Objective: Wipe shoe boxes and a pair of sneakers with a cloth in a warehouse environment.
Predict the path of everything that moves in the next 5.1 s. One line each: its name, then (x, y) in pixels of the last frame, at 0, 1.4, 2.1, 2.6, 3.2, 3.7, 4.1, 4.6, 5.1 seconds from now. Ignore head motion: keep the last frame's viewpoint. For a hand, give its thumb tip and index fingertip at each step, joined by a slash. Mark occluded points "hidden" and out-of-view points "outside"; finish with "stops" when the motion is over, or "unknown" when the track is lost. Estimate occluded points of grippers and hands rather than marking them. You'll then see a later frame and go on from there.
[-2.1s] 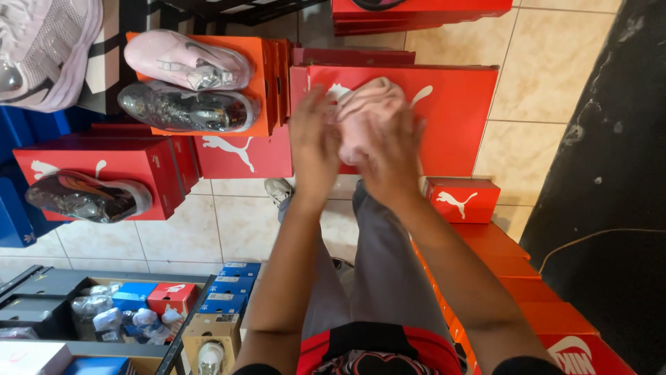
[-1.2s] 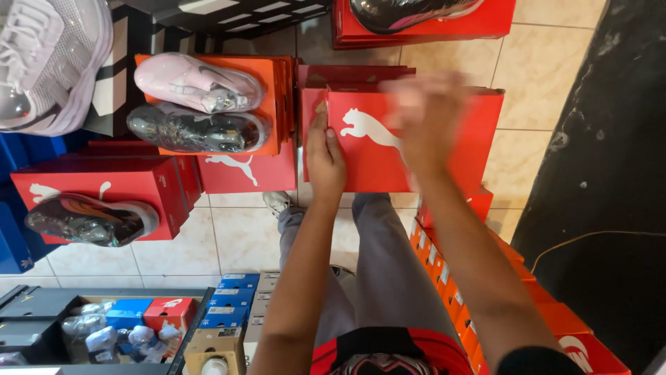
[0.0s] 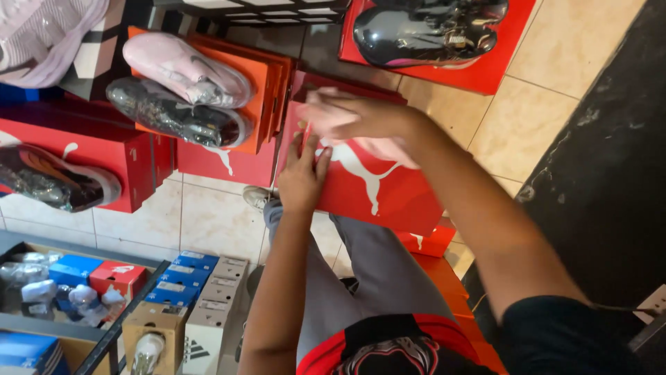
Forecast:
pink cloth: (349, 125) (400, 139) (447, 151) (353, 190) (358, 171) (417, 187) (353, 182) (411, 202) (422, 223)
left hand: (329, 152)/(316, 128) (329, 149)/(315, 125) (330, 147)/(316, 122) (298, 162)/(316, 128) (262, 166)/(267, 126) (256, 151)/(263, 122) (319, 153)/(305, 126) (332, 153)/(301, 125) (340, 153)/(300, 125)
right hand: (337, 142)/(324, 97) (389, 151)/(366, 111) (424, 162)/(410, 128) (343, 198)/(333, 185) (341, 174)/(350, 163) (413, 180)/(435, 168) (348, 195)/(353, 168) (379, 207)/(387, 197) (430, 203)/(436, 188)

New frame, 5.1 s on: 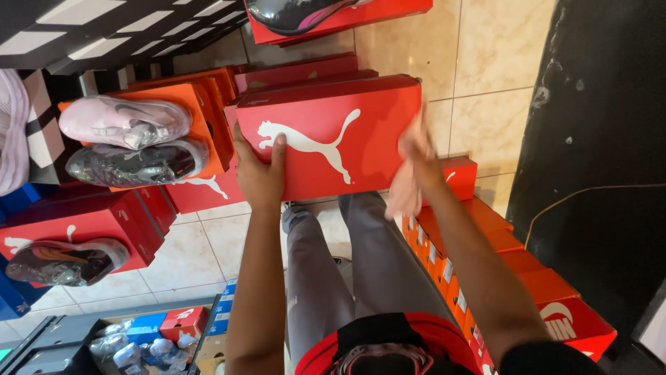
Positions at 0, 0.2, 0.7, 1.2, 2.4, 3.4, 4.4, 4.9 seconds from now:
pink cloth: (409, 172) (411, 168) (407, 188) (366, 174) (262, 197) (264, 191) (391, 186) (236, 141)
red Puma shoe box: (328, 143) (331, 145) (331, 142) (293, 138) (292, 152) (288, 150) (287, 157) (300, 145)
left hand: (284, 135)/(236, 124) (289, 137)/(243, 124) (283, 134)/(238, 123) (245, 135)/(193, 122) (239, 147)/(192, 121) (237, 148)/(195, 120) (241, 150)/(196, 123) (246, 151)/(197, 121)
right hand: (406, 148)/(411, 130) (406, 134)/(419, 116) (408, 154)/(416, 138) (399, 169)/(397, 159) (290, 192)/(281, 180) (264, 188)/(263, 176) (415, 192)/(424, 167) (204, 110)/(216, 92)

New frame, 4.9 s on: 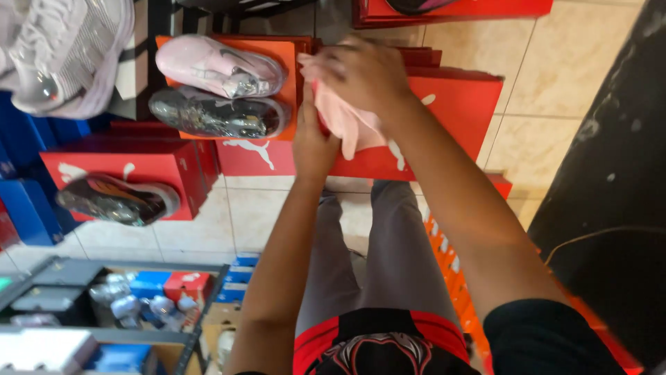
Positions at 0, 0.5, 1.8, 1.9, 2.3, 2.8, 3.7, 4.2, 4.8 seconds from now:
pink cloth: (338, 109) (416, 96) (411, 110) (348, 111) (390, 125) (457, 120) (343, 136) (326, 156) (409, 206)
left hand: (342, 121)/(304, 81) (350, 113)/(310, 81) (299, 127)/(283, 86) (277, 138)/(263, 94) (295, 144)/(273, 97) (336, 111)/(316, 83) (379, 162)/(367, 119) (315, 137)/(304, 116) (382, 202)/(376, 184)
right hand: (319, 71)/(331, 54) (381, 84)/(377, 68) (397, 105)/(413, 68) (336, 124)/(331, 94) (378, 109)/(395, 73) (445, 108)/(475, 74) (365, 133)/(353, 121) (387, 112)/(405, 61) (403, 125)/(408, 69)

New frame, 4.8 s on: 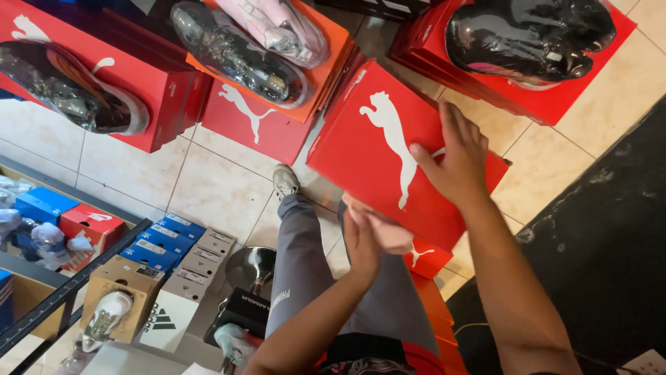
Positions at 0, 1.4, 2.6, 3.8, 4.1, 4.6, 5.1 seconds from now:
pink cloth: (383, 229) (441, 45) (528, 97) (522, 96) (485, 88) (422, 60) (414, 49)
red Puma shoe box: (404, 154) (417, 143) (419, 131) (423, 137) (397, 145) (402, 142) (402, 134)
left hand: (361, 215)/(361, 196) (470, 78)/(447, 27) (531, 147)/(559, 118) (527, 144)/(548, 113) (493, 119)/(498, 90) (451, 104)/(451, 63) (441, 94)/(441, 55)
right hand: (415, 151)/(443, 104) (507, 168)/(531, 128) (512, 166)/(529, 109) (528, 175)/(544, 112) (495, 181)/(507, 133) (505, 179)/(519, 127) (499, 174)/(517, 117)

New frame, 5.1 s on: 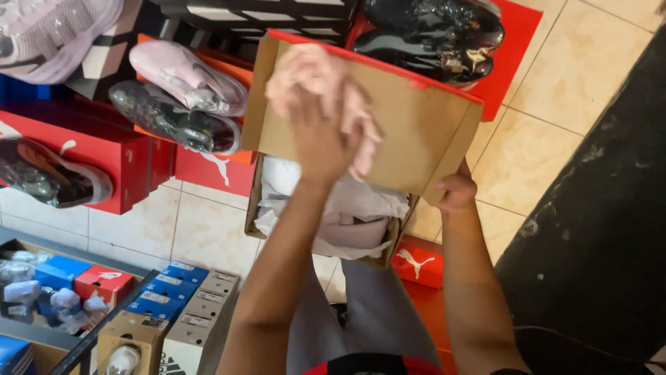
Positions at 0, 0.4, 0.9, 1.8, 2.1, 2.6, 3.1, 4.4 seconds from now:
pink cloth: (323, 94) (366, 105) (412, 135) (240, 259) (283, 300) (411, 328) (376, 295) (363, 270)
red Puma shoe box: (343, 167) (356, 171) (352, 170) (330, 226) (373, 252) (468, 306) (427, 280) (422, 281)
left hand: (361, 127)/(347, 94) (387, 137)/(388, 106) (404, 176)/(416, 164) (266, 226)/(260, 202) (303, 264)/(302, 253) (422, 304)/(419, 301) (388, 275)/(382, 279) (364, 264)/(372, 263)
right hand: (436, 190)/(439, 133) (448, 196)/(446, 135) (443, 198)/(455, 165) (380, 240)/(403, 221) (431, 271)/(436, 240) (507, 322)/(510, 310) (457, 295)/(456, 286) (446, 284)/(465, 278)

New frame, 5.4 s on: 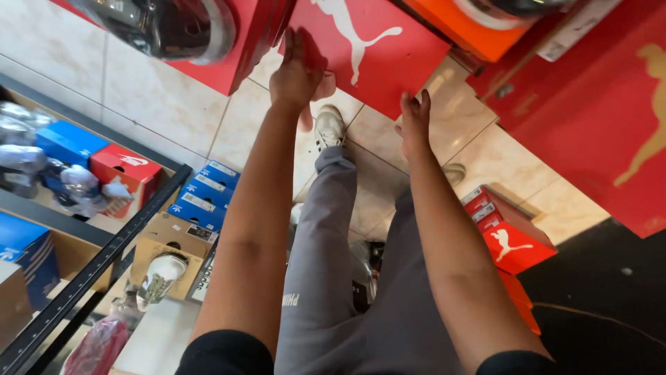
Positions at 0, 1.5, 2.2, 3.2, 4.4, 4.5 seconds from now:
pink cloth: (317, 94) (549, 200) outside outside outside outside
red Puma shoe box: (362, 44) outside outside outside outside outside
left hand: (320, 65)/(295, 26) (618, 151)/(572, 109) outside (549, 152)/(603, 128) outside outside
right hand: (407, 91)/(423, 88) outside outside outside outside outside

